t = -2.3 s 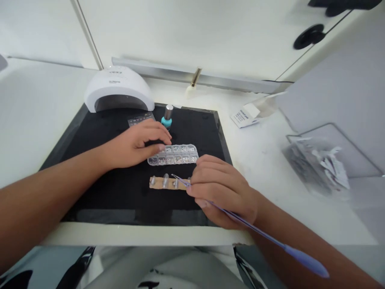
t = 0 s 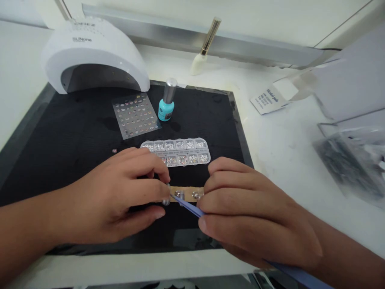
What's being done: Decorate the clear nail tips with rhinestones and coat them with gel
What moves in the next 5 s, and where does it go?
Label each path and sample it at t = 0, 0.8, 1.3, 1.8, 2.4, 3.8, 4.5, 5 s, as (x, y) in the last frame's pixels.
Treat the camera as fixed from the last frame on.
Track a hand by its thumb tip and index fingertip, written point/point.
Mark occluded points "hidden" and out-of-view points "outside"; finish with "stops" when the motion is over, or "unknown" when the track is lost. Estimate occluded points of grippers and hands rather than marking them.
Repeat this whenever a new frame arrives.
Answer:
purple tweezers: (271, 262) (284, 261) (282, 153) (276, 149) (275, 150) (267, 148) (240, 149) (241, 148)
clear nail tip on metal stand: (166, 200) (166, 199) (166, 195) (166, 194) (166, 194) (165, 193) (158, 195) (158, 195)
left hand: (190, 202)/(201, 203) (188, 197)/(198, 202) (187, 200)/(200, 200) (186, 198)/(198, 201) (185, 197)/(197, 200) (185, 200)/(200, 202) (191, 164)/(197, 155) (204, 168)/(203, 157)
right hand: (230, 220)/(234, 230) (235, 216)/(239, 227) (260, 162)/(260, 154) (252, 157)/(253, 154) (250, 159)/(251, 155) (252, 157)/(252, 156) (246, 161)/(243, 161) (254, 161)/(251, 159)

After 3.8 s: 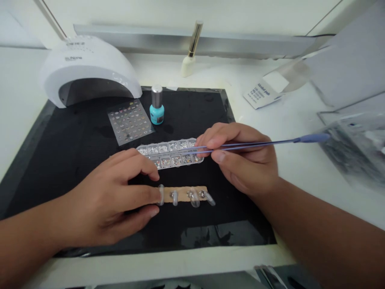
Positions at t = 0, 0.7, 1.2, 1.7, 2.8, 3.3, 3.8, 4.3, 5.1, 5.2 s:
purple tweezers: (250, 145) (227, 148) (227, 147) (238, 162) (246, 131) (233, 120) (256, 148) (254, 155) (250, 158) (250, 159)
clear rhinestone box: (170, 154) (164, 156) (168, 157) (167, 156) (177, 159) (176, 159) (178, 159) (180, 159) stops
clear nail tip on metal stand: (161, 195) (153, 197) stops
left hand: (180, 200)/(194, 201) (185, 166)/(191, 157) (198, 169)/(197, 159) (198, 149)/(196, 154) (200, 151)/(199, 160) (198, 171)/(195, 162) (198, 149)/(196, 157) stops
right hand: (237, 155)/(237, 154) (232, 159)/(231, 159) (239, 158)/(238, 157) (240, 173)/(236, 166) (225, 144)/(228, 154) (232, 135)/(230, 145) (224, 157)/(221, 165) (217, 160)/(212, 160) stops

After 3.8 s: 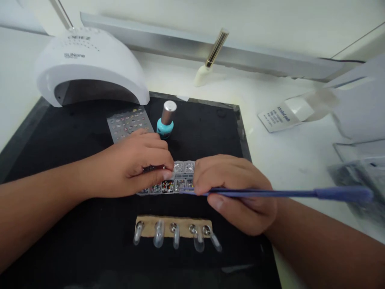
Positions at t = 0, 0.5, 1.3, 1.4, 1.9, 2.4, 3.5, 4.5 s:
purple tweezers: (274, 193) (270, 200) (265, 204) (265, 205) (265, 206) (265, 209) stops
right hand: (231, 193)/(227, 204) (222, 192)/(217, 194) (222, 191)/(215, 194) (221, 191)/(215, 195) (223, 191)/(216, 196) (230, 198)/(223, 202) (223, 192)/(216, 195) (226, 195)/(217, 198)

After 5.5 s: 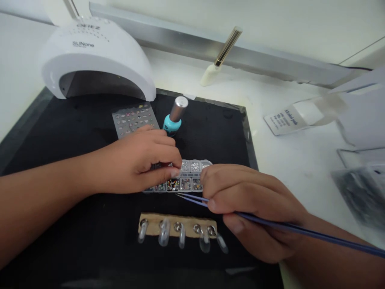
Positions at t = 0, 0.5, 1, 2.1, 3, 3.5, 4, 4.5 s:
purple tweezers: (283, 228) hidden outside outside (299, 267) (312, 244) (295, 270) (294, 243)
clear rhinestone box: (179, 177) (173, 170) stops
clear nail tip on metal stand: (164, 232) (164, 232) (164, 232) (158, 237) stops
left hand: (206, 168)/(202, 175) (188, 209)/(190, 201) (169, 239)/(181, 245) (176, 230)/(194, 238) (178, 229)/(194, 235) (177, 229)/(186, 235) (184, 236)/(194, 220) (184, 240)/(188, 237)

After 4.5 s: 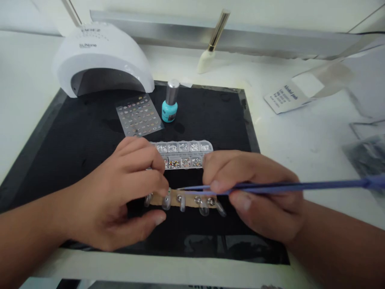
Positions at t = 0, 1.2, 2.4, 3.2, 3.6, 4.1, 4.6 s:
purple tweezers: (280, 187) (269, 142) (263, 140) stops
left hand: (190, 205)/(193, 203) (188, 204)/(199, 210) (193, 205)/(200, 199) (195, 200)/(198, 199) (196, 202)/(195, 201) (192, 203)/(195, 200) (193, 203)/(198, 202)
right hand: (249, 195)/(241, 202) (251, 149)/(246, 153) (249, 148)/(247, 152) (249, 146)/(246, 152) (247, 149)/(246, 153) (247, 149)/(247, 152) (248, 146)/(247, 152)

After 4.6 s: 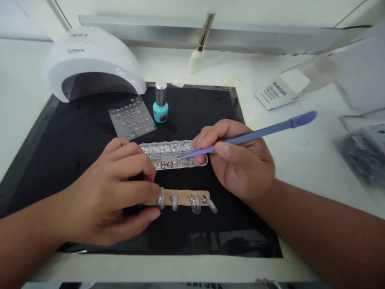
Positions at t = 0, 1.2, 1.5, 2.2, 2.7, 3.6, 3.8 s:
purple tweezers: (247, 137) (246, 137) (247, 137) (267, 208) (260, 223) (258, 221) (257, 219)
right hand: (235, 143)/(234, 150) (236, 146)/(234, 150) (235, 146)/(234, 151) (225, 182)/(211, 188) (219, 194)/(207, 197) (217, 192)/(207, 197) (215, 192)/(207, 196)

